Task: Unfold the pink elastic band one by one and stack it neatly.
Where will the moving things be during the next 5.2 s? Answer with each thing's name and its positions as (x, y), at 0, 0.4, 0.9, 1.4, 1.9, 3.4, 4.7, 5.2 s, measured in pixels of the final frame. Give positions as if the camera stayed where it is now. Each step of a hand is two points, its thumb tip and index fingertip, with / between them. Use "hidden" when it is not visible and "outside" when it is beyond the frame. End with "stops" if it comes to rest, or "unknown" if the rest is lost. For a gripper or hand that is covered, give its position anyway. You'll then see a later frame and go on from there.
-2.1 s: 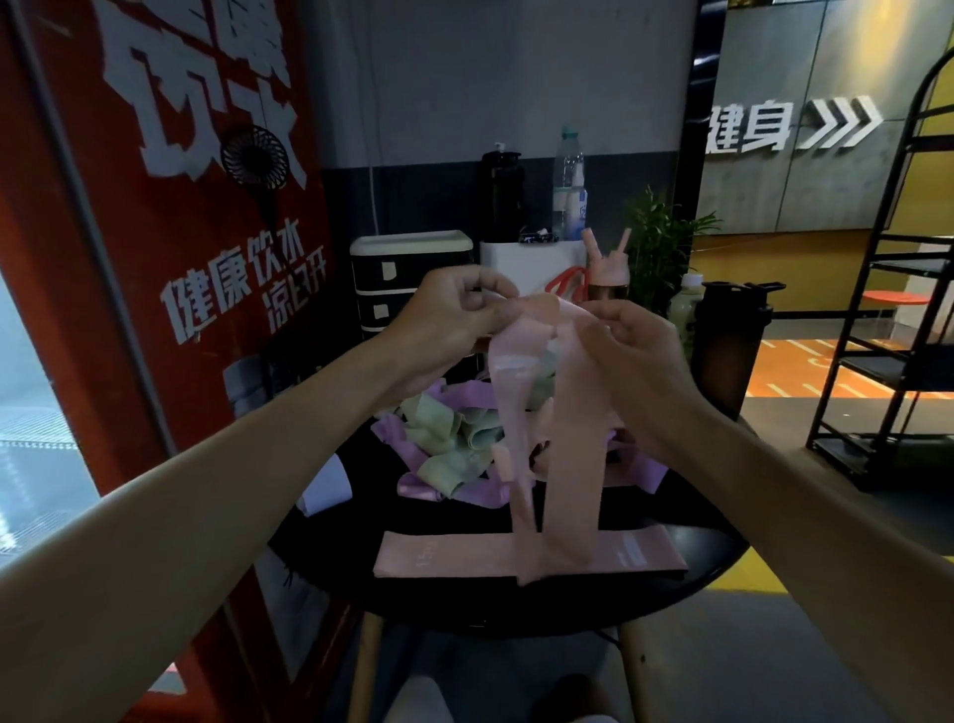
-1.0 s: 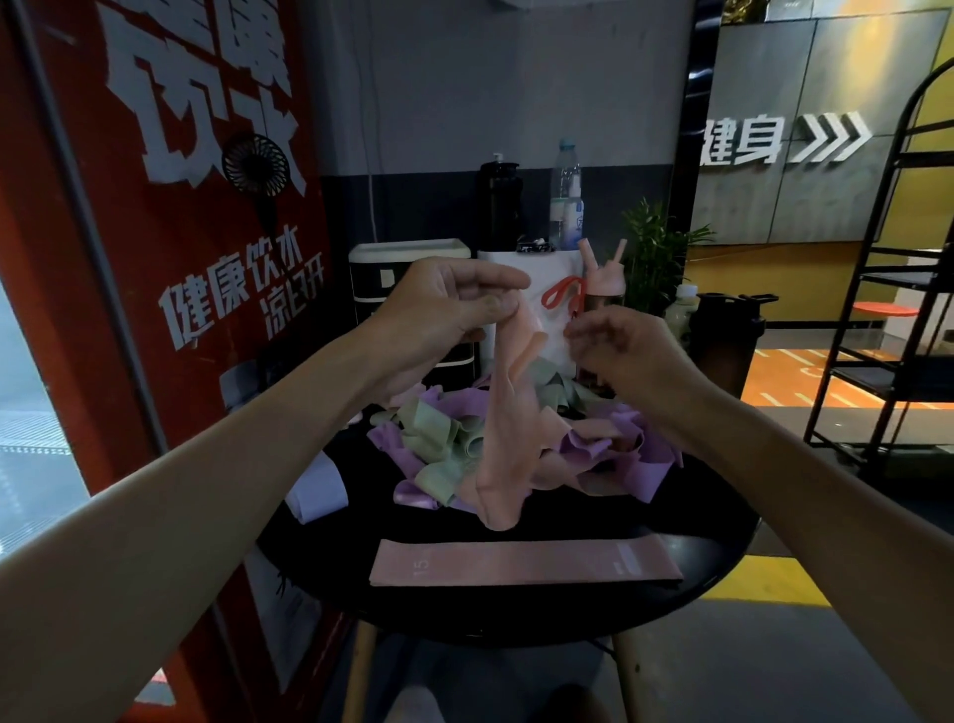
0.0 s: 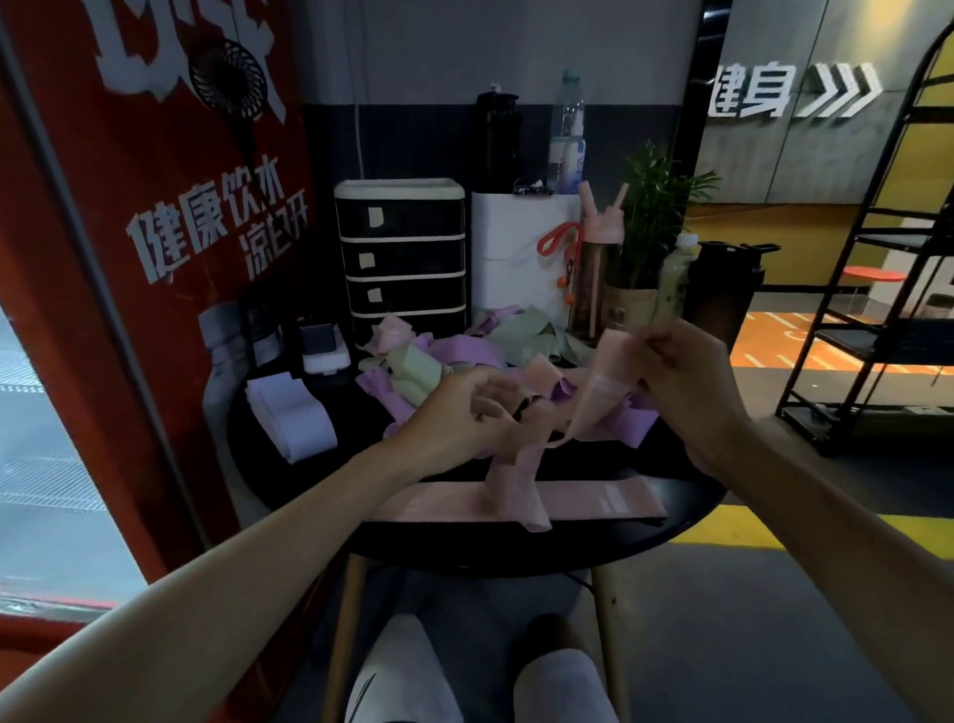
pink elastic band: (559, 425) (594, 451) (602, 408) (588, 445) (595, 456) (565, 450) (581, 417) (544, 458)
left hand: (523, 425)/(520, 389) (535, 500)/(532, 474) (488, 398)/(495, 381) (459, 442)/(492, 442) (516, 466)/(509, 461) (474, 424)/(472, 407) (453, 390)/(474, 386) (423, 433)/(446, 400)
right hand: (631, 343)/(627, 347) (694, 383)/(685, 382) (731, 370)/(727, 374) (709, 398)/(702, 381) (705, 414)/(695, 400) (684, 437)/(676, 420) (696, 421)/(691, 403) (649, 427)/(657, 421)

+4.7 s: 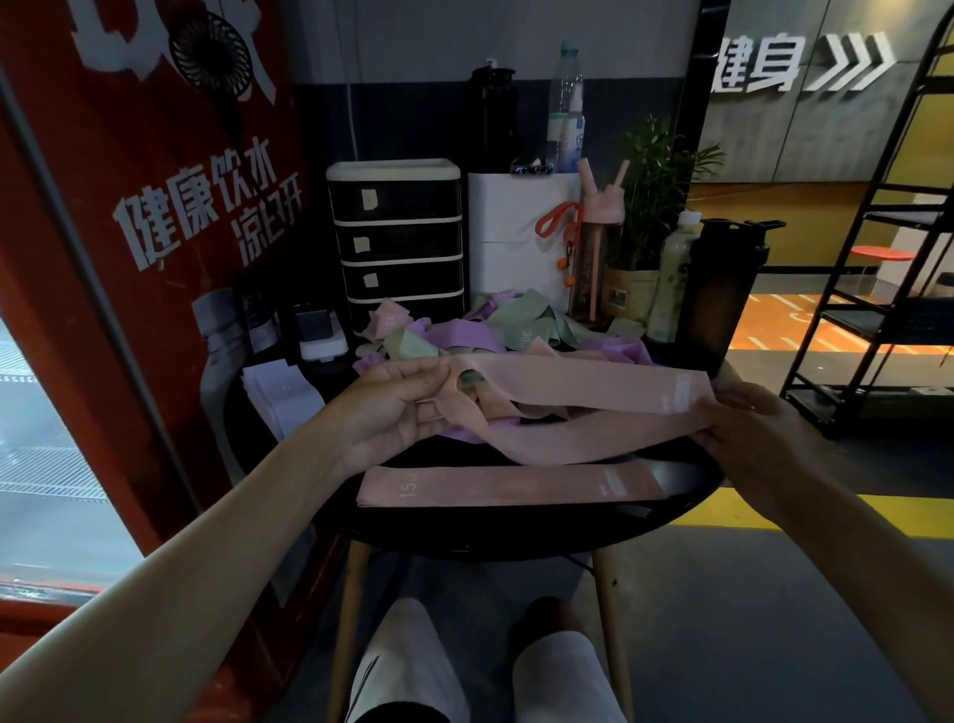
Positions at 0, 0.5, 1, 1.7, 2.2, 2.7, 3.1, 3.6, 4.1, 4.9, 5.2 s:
pink elastic band: (578, 400) (541, 442) (524, 478) (511, 482) (507, 487) (505, 486) (507, 486) (515, 479) stops
pink elastic band: (532, 375) (532, 375) (532, 375) (532, 375) (532, 375) (532, 375) (532, 375) (533, 376) (530, 350) (557, 291) (515, 298)
left hand: (448, 373)/(469, 369) (419, 417)/(441, 384) (393, 457)/(422, 434) (388, 477)/(402, 463) (394, 511)/(401, 474) (387, 507)/(398, 475) (399, 468)/(407, 459) (479, 387)/(477, 385) (487, 304)/(500, 299) (540, 165)/(546, 164) (503, 155)/(512, 157)
right hand: (696, 402)/(691, 384) (648, 409)/(656, 403) (652, 448)/(648, 424) (643, 467)/(640, 444) (639, 484)/(624, 449) (640, 500)/(626, 464) (625, 465)/(618, 454) (605, 461)/(601, 456) (602, 462)/(597, 457) (567, 347)/(582, 317) (558, 363)/(554, 366)

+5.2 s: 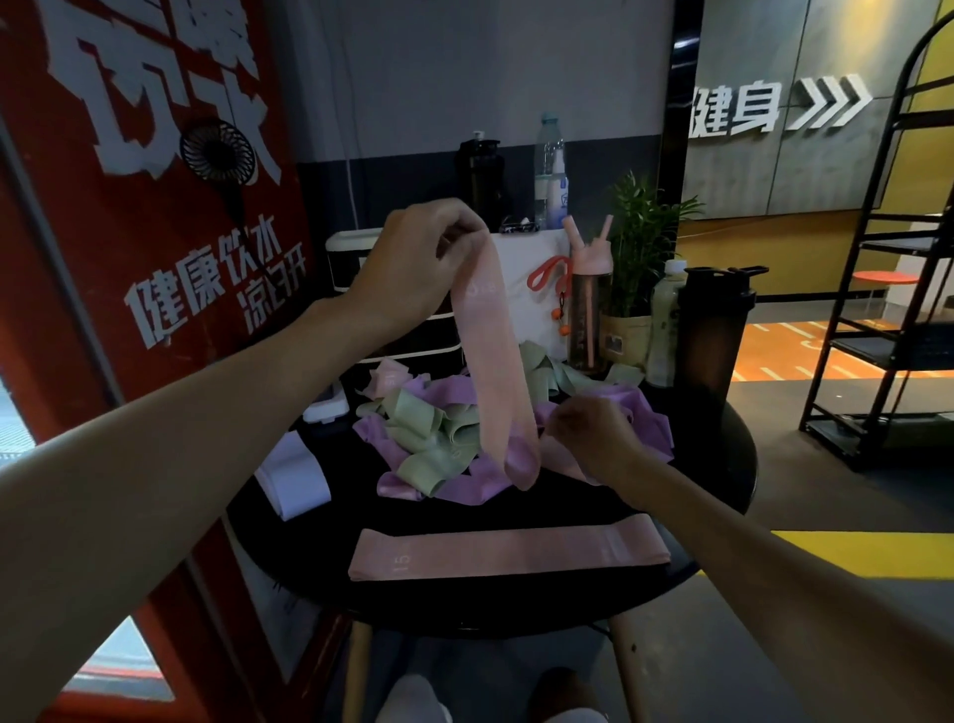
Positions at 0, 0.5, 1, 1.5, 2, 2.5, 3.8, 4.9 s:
pink elastic band: (496, 365) (471, 360) (468, 353) (487, 360) (466, 392) (491, 424) (495, 559) (492, 551)
left hand: (477, 233)/(487, 234) (442, 231)/(454, 230) (392, 250)/(393, 246) (374, 258)/(384, 259) (361, 268)/(365, 272) (362, 353)/(360, 339) (372, 527)/(373, 519) (509, 552)/(510, 543)
right hand: (551, 421)/(547, 423) (509, 450)/(529, 463) (581, 404)/(566, 411) (592, 397)/(581, 411) (579, 430)/(562, 427) (620, 429)/(625, 413) (642, 526)/(642, 517) (574, 453)/(569, 454)

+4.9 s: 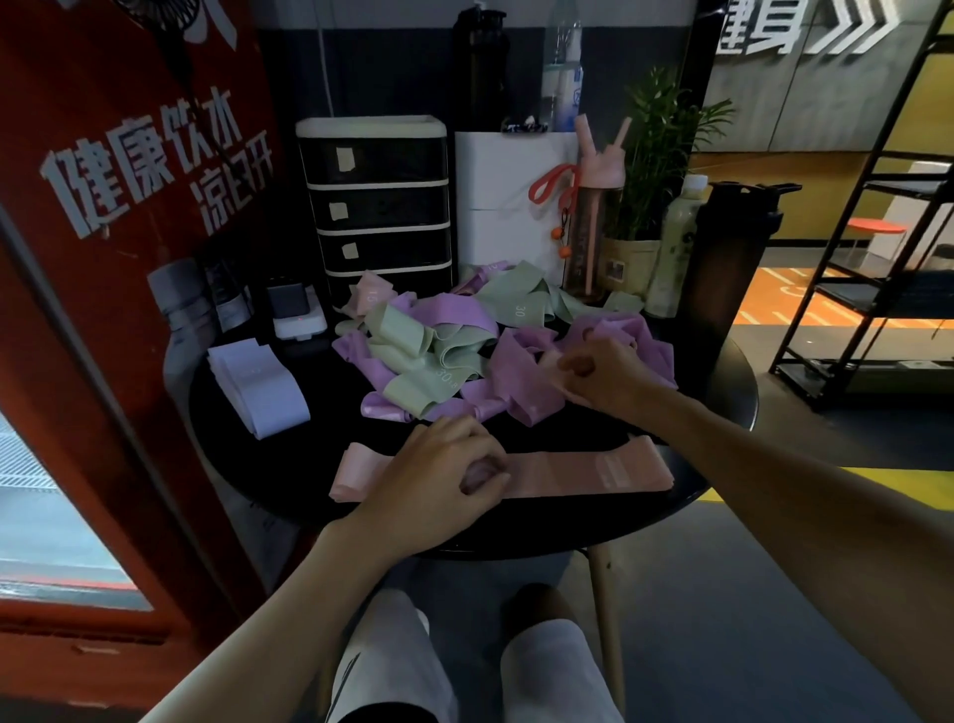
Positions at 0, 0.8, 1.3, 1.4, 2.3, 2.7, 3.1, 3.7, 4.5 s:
pink elastic band: (563, 373) (602, 269) (585, 282) (560, 290) (531, 331) (510, 326) (514, 330) (510, 278) (520, 399)
left hand: (508, 475)/(506, 467) (509, 285)/(512, 287) (552, 162)/(554, 166) (548, 145)/(548, 156) (515, 225)/(501, 203) (496, 198)/(493, 203) (521, 202)/(520, 221) (501, 246)/(518, 260) (381, 394)/(392, 375)
right hand: (574, 378)/(568, 380) (614, 169)/(606, 164) (596, 118)/(593, 100) (587, 132)/(598, 107) (548, 208)/(537, 201) (539, 178)/(549, 169) (532, 173)/(529, 208) (587, 150)/(552, 116) (679, 341)/(662, 313)

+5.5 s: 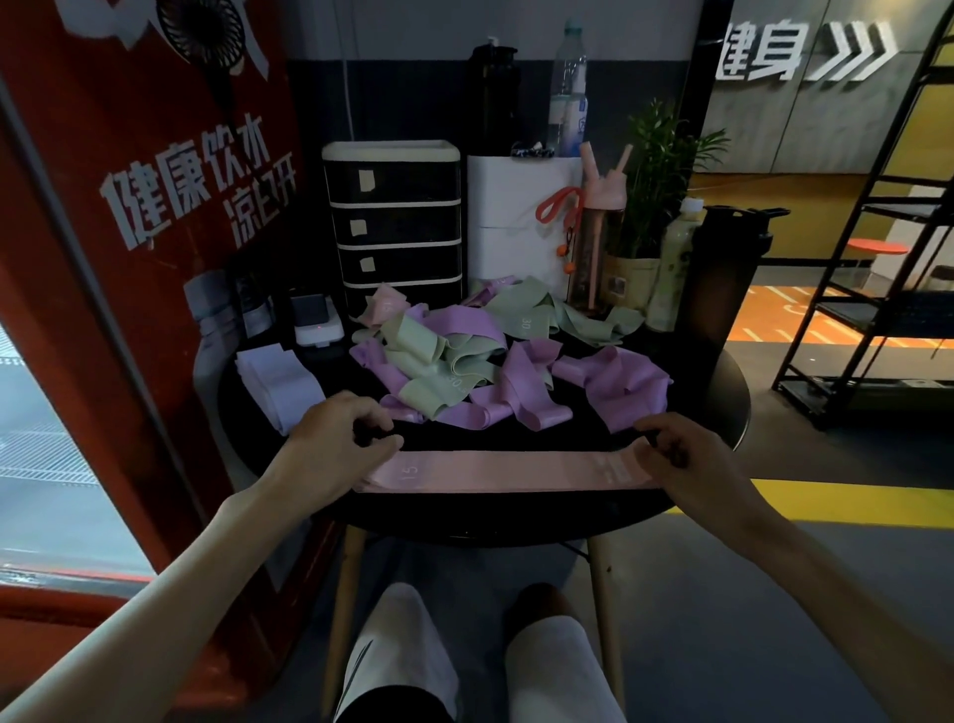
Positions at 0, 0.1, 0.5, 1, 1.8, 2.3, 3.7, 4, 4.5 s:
pink elastic band: (383, 306) (383, 306) (383, 306) (383, 306) (391, 309) (396, 305) (468, 227) (464, 238) (478, 321)
left hand: (403, 438)/(394, 432) (427, 458)/(416, 437) (423, 493)/(430, 464) (422, 464)/(425, 448) (392, 293)/(398, 295) (398, 289)/(399, 295) (446, 65)/(450, 73) (425, 77)/(427, 92) (341, 227)/(333, 205)
right hand: (639, 448)/(631, 427) (634, 452)/(630, 422) (626, 490)/(612, 459) (618, 449)/(607, 439) (429, 340)/(434, 320) (432, 338)/(435, 319) (453, 291)/(450, 277) (491, 374)/(485, 375) (593, 368)/(590, 354)

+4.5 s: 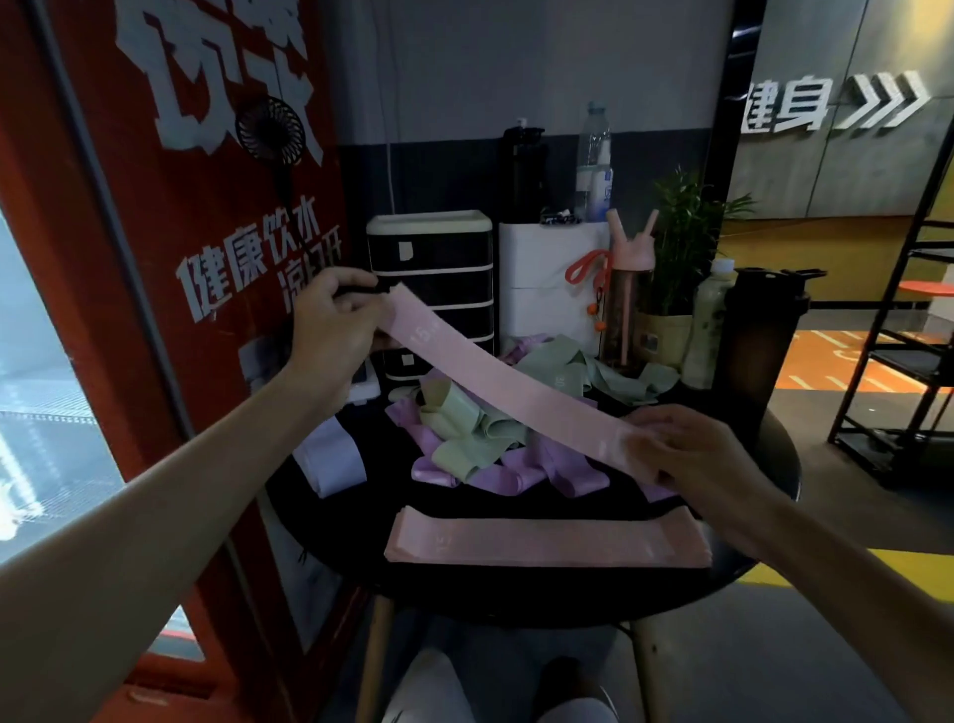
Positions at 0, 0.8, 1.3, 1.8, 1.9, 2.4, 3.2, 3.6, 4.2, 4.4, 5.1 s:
pink elastic band: (510, 391) (544, 535) (549, 541) stops
pink elastic band: hidden hidden hidden hidden hidden hidden hidden hidden (520, 337) (527, 300) (570, 342)
purple elastic band: (520, 349) (520, 349) (520, 349) (520, 349) (520, 349) (520, 349) (520, 349) (516, 348) (498, 328) (503, 311) (526, 389)
left hand: (383, 305)/(376, 286) (405, 510)/(420, 501) (402, 520)/(421, 513) (440, 546)/(449, 540) (440, 546)/(450, 538) (491, 388)/(484, 368) (496, 408)/(495, 384) (495, 410)/(495, 384) (495, 376)/(495, 357) (501, 333)/(504, 303) (546, 334)/(538, 305)
right hand: (627, 438)/(623, 422) (669, 511)/(672, 487) (680, 515)/(680, 497) (663, 540)/(654, 538) (664, 545)/(655, 541) (613, 433)/(604, 436) (494, 366)/(489, 371) (499, 365)/(493, 370) (535, 322)/(520, 327) (537, 286)/(517, 285) (579, 291)/(558, 276)

